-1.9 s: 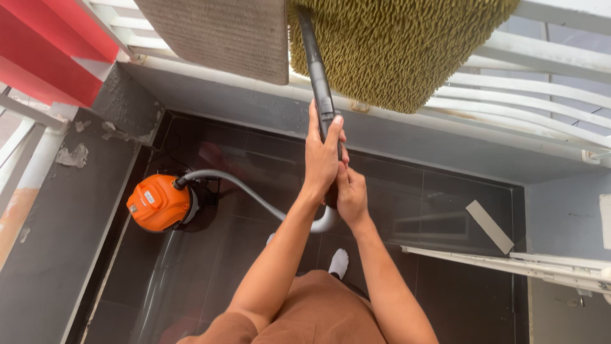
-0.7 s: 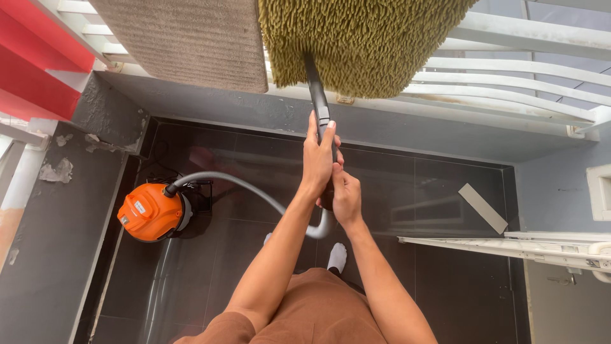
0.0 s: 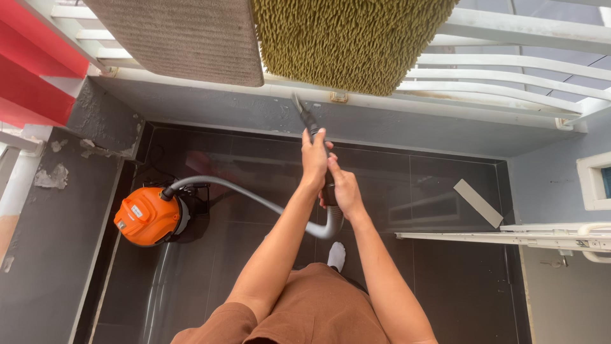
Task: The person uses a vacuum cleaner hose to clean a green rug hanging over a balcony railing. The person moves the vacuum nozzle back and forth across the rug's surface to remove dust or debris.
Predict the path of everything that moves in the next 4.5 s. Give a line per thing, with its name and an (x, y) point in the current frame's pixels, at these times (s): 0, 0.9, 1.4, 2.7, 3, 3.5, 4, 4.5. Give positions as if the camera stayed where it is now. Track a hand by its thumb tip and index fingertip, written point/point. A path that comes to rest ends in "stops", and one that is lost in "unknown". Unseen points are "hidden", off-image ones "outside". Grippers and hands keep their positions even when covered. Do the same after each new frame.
black vacuum nozzle wand with grey hose: (313, 131) (359, 113) (354, 131) (371, 129) (378, 109) (338, 93) (376, 92) (386, 96)
left hand: (322, 129)/(319, 126) (366, 122)/(351, 100) (363, 134)/(350, 121) (382, 132)/(374, 118) (384, 120)/(372, 92) (346, 102)/(347, 96) (391, 104)/(378, 87) (388, 108)/(393, 100)
right hand: (333, 159)/(321, 184) (357, 160)/(341, 175) (361, 160)/(341, 180) (376, 157)/(354, 180) (372, 158)/(347, 169) (352, 154)/(333, 173) (387, 157)/(357, 165) (367, 153)/(343, 165)

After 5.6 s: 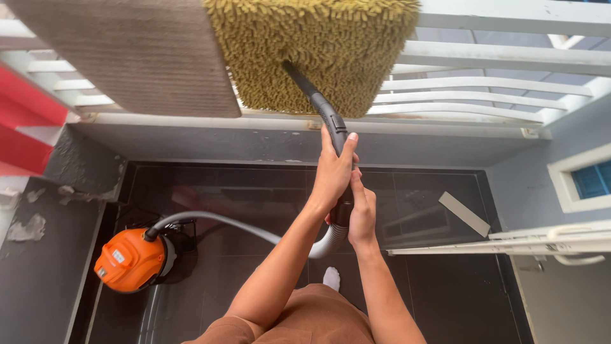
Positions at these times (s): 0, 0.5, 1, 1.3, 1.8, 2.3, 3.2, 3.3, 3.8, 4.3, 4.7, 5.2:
black vacuum nozzle wand with grey hose: (337, 127) (372, 132) (260, 124) (283, 120) (390, 131) (290, 131) (382, 120) (403, 123) (279, 121) (285, 118) (425, 130) (399, 129)
left hand: (355, 135)/(341, 122) (383, 144)/(380, 142) (275, 130)/(276, 129) (303, 129)/(295, 123) (410, 151)/(391, 125) (301, 143)/(303, 141) (397, 136)/(390, 119) (416, 141)/(411, 125) (277, 132)/(288, 141) (296, 133)/(287, 119) (444, 148)/(407, 111) (397, 143)/(393, 118)
right hand: (360, 174)/(333, 191) (373, 174)/(352, 193) (286, 169)/(274, 194) (313, 170)/(295, 193) (401, 189)/(369, 201) (294, 184)/(282, 204) (403, 180)/(364, 192) (418, 186)/(380, 194) (271, 186)/(274, 198) (308, 182)/(295, 194) (441, 196)/(403, 202) (380, 195)/(375, 186)

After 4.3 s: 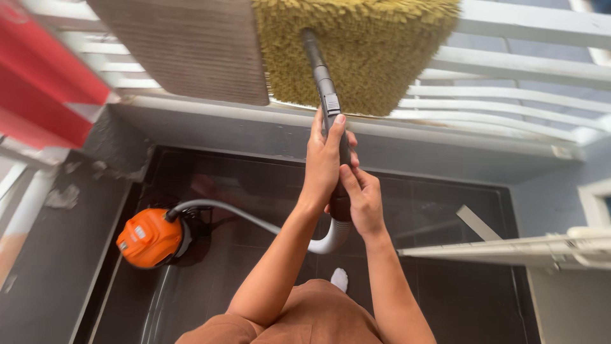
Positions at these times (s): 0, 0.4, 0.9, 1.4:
black vacuum nozzle wand with grey hose: (331, 104) (471, 128) (444, 124) (352, 110)
left hand: (342, 118)/(331, 106) (491, 146)/(453, 109) (441, 138)/(437, 114) (349, 121)/(354, 111)
right hand: (346, 168)/(331, 180) (483, 194)/(440, 199) (419, 186)/(412, 179) (341, 178)/(335, 174)

